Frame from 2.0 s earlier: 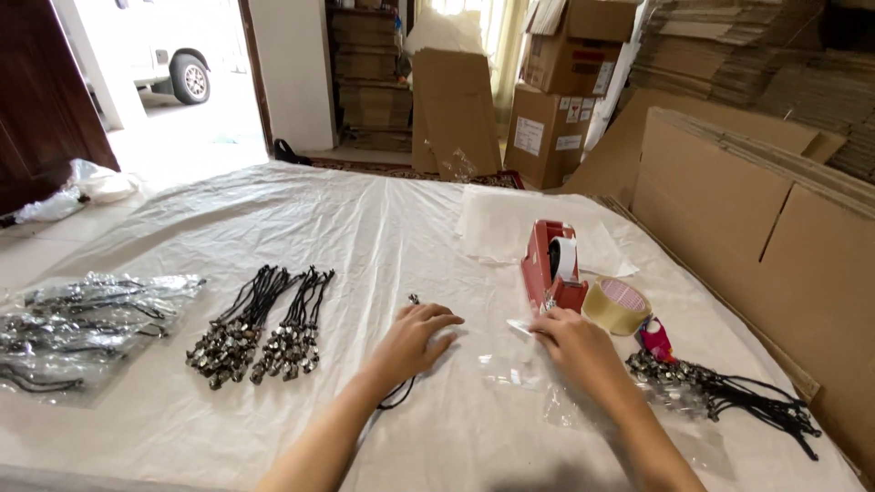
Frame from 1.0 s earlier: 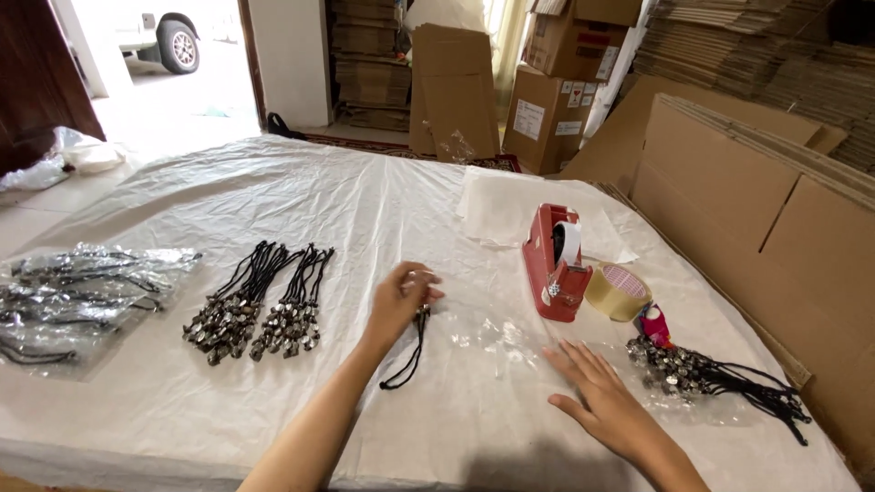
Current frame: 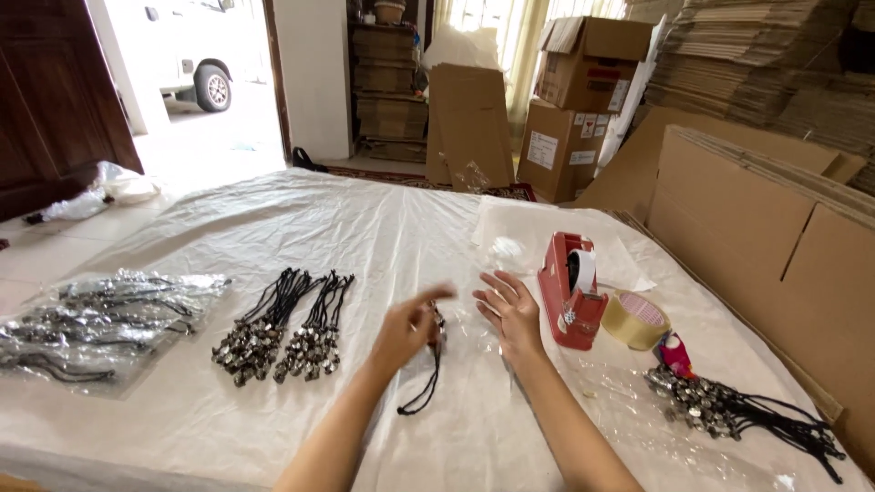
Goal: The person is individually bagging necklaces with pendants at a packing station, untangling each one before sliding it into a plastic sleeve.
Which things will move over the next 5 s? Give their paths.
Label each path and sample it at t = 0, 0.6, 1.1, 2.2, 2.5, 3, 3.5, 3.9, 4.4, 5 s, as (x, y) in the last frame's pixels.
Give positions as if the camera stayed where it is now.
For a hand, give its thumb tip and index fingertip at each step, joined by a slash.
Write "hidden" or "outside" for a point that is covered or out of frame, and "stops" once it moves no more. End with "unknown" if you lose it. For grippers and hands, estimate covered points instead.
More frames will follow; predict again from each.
clear plastic sleeve: (479, 276) (391, 318) (401, 307) (398, 294) (398, 290) (399, 283) (399, 279) (376, 289) stops
left hand: (431, 314)/(450, 287) (381, 283)/(376, 257) (392, 287)/(370, 258) (411, 311)/(410, 310) (428, 322)/(419, 314) (411, 316)/(419, 304) (410, 311)/(401, 308) (414, 309)/(412, 303) (399, 295)/(407, 288) (405, 304)/(404, 292)
right hand: (485, 293)/(497, 274) (409, 359)/(403, 338) (420, 339)/(419, 327) (443, 346)/(434, 351) (450, 336)/(446, 328) (438, 337)/(437, 327) (422, 347)/(425, 331) (424, 347)/(425, 334) (419, 335)/(427, 322) (425, 330)/(415, 317)

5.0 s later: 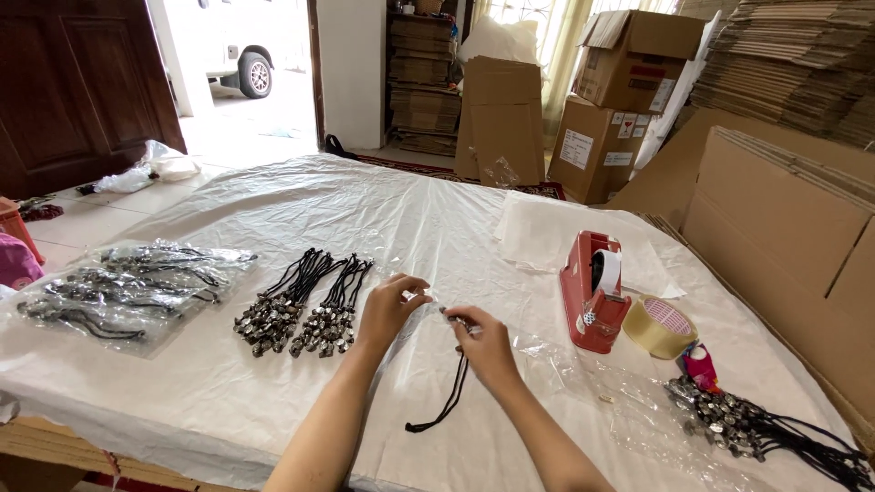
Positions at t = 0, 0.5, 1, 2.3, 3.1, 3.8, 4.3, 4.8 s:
black cord necklace with silver beads: (462, 355) (467, 347) (471, 353) (468, 355) (470, 354) (471, 353) (470, 352) (480, 360)
clear plastic sleeve: (403, 277) (405, 282) (411, 274) (393, 285) (404, 281) (400, 285) (387, 292) (390, 295)
left hand: (430, 300)/(430, 288) (439, 308)/(440, 296) (447, 314)/(451, 301) (451, 322)/(454, 314) (454, 318)/(458, 312) (454, 317)/(455, 309) (456, 318)/(455, 311) (462, 328)/(464, 314)
right hand: (450, 328)/(440, 314) (459, 313)/(455, 299) (464, 317)/(458, 305) (462, 321)/(459, 314) stops

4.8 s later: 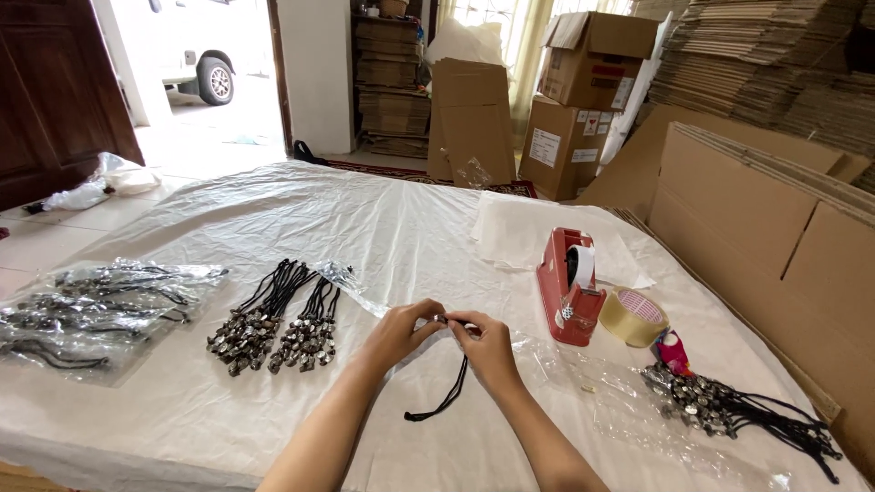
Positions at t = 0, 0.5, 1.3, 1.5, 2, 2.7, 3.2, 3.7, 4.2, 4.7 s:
black cord necklace with silver beads: (465, 357) (456, 352) (458, 340) (466, 332) (470, 327) (473, 325) (470, 326) (457, 328) (460, 322) (463, 316)
clear plastic sleeve: (369, 298) (368, 298) (381, 287) (379, 284) (384, 287) (384, 293) (380, 295) (383, 288) (378, 286) (372, 296)
left hand: (444, 326)/(445, 312) (436, 321)/(444, 307) (431, 308)/(439, 296) (433, 310)/(438, 295) (446, 320)/(446, 302) (444, 327)/(447, 306) (447, 329)/(449, 307) (439, 319)/(440, 303) stops

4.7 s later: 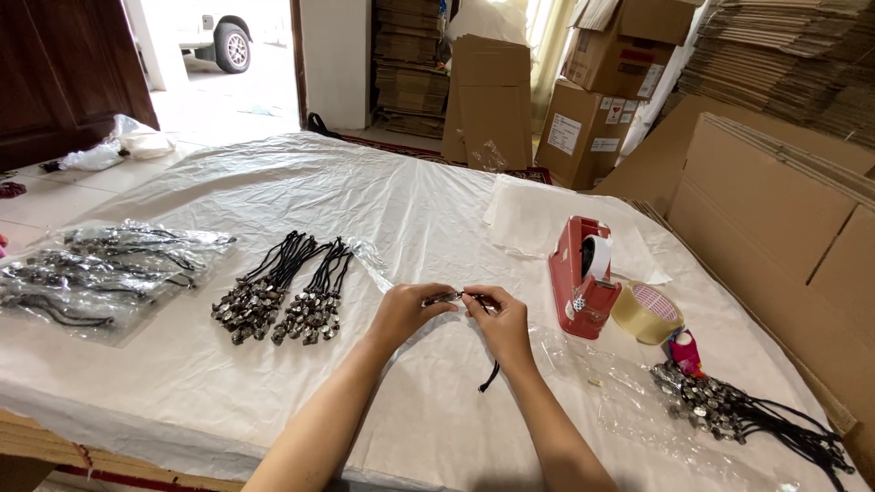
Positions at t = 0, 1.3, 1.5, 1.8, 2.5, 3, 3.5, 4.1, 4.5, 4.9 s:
clear plastic sleeve: (383, 276) (389, 269) (388, 274) (402, 273) (396, 274) (394, 276) (406, 273) (381, 287) (378, 297) (378, 289)
left hand: (453, 308)/(453, 290) (453, 301)/(457, 284) (456, 303)/(459, 270) (464, 324)/(453, 253) (460, 311)/(451, 298) (464, 311)/(458, 290) (451, 301)/(457, 286) (454, 298)/(455, 288) (468, 309)/(465, 289) (462, 307)/(460, 288)
right hand: (462, 297)/(466, 287) (448, 305)/(454, 293) (453, 299)/(458, 286) (468, 292)/(468, 289) (474, 291)/(475, 289) (479, 288)/(481, 286) (471, 293)/(473, 290) (467, 302)/(476, 273) (476, 294)/(479, 285) (468, 299)/(475, 287)

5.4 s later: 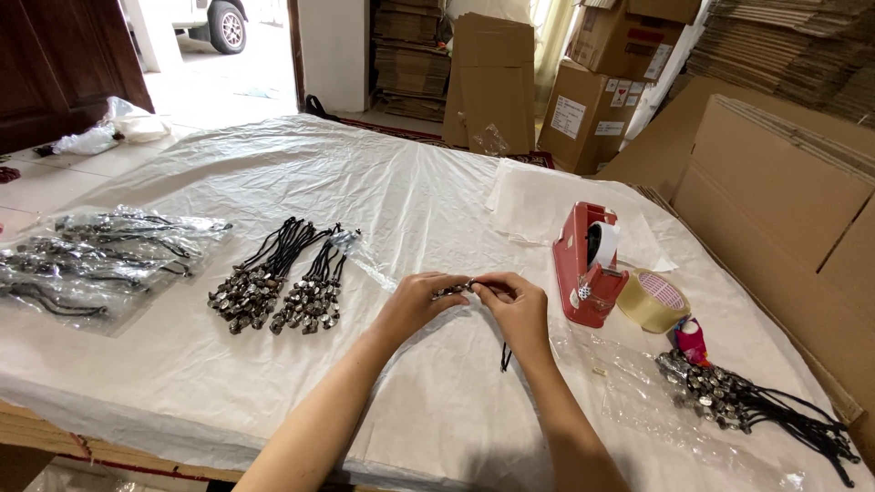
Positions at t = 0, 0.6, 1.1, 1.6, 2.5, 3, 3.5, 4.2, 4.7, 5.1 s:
black cord necklace with silver beads: (474, 286) (475, 287) (473, 292) (469, 287) (410, 259) (414, 270) (420, 271) (438, 284) (464, 282) (457, 285)
clear plastic sleeve: (384, 275) (382, 275) (380, 275) (387, 274) (436, 295) (435, 303) (436, 308) (449, 314) (466, 316) (458, 315)
left hand: (466, 301)/(471, 282) (467, 299)/(470, 281) (468, 299)/(471, 280) (464, 285)/(467, 275) (405, 237)/(412, 235) (422, 246)/(435, 242) (428, 252)/(440, 247) (457, 266)/(466, 260) (468, 280)/(460, 267) (466, 281)/(460, 273)
right hand: (472, 287)/(478, 278) (469, 291)/(471, 281) (471, 296)/(468, 281) (473, 295)/(475, 278) (440, 302)/(440, 318) (444, 308)/(447, 299) (442, 315)/(444, 297) (449, 302)/(450, 289) (472, 293)/(476, 281) (473, 293)/(478, 281)

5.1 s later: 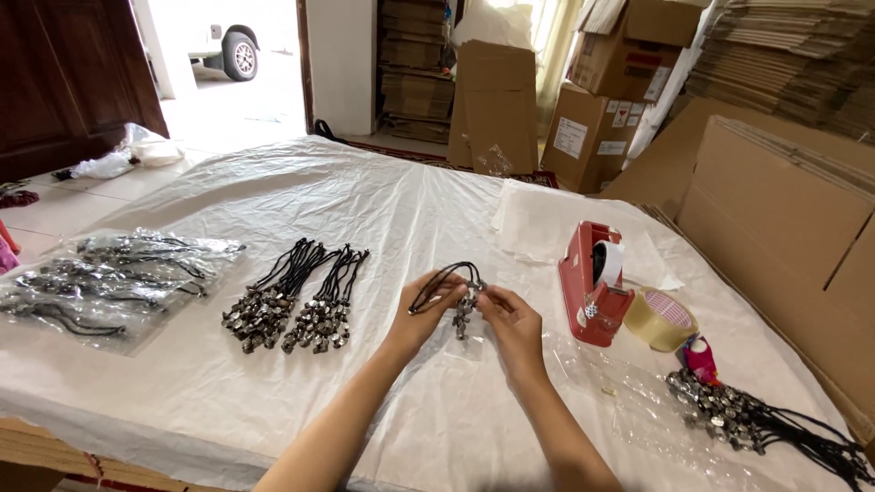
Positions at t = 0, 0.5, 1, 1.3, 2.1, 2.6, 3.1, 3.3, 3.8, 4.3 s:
black cord necklace with silver beads: (463, 290) (467, 296) (462, 299) (487, 311) (494, 305) (496, 302) (416, 258) (385, 247) (387, 253) (409, 180)
clear plastic sleeve: (465, 318) (467, 328) (463, 319) (451, 300) (466, 313) (464, 312) (436, 290) (406, 280) (418, 279) (421, 221)
left hand: (472, 286)/(466, 279) (473, 294)/(469, 286) (466, 285)/(457, 281) (476, 300)/(473, 288) (468, 298)/(473, 288) (471, 300)/(475, 289) (409, 247)/(408, 240) (378, 237)/(376, 232) (373, 233)/(372, 236) (415, 158)/(402, 161)
right hand: (478, 297)/(483, 287) (479, 302)/(486, 289) (472, 300)/(494, 273) (474, 302)/(478, 288) (477, 295)/(481, 287) (476, 298)/(481, 291) (454, 332)/(457, 294) (434, 343)/(439, 340) (465, 320)/(475, 312) (459, 292)/(473, 265)

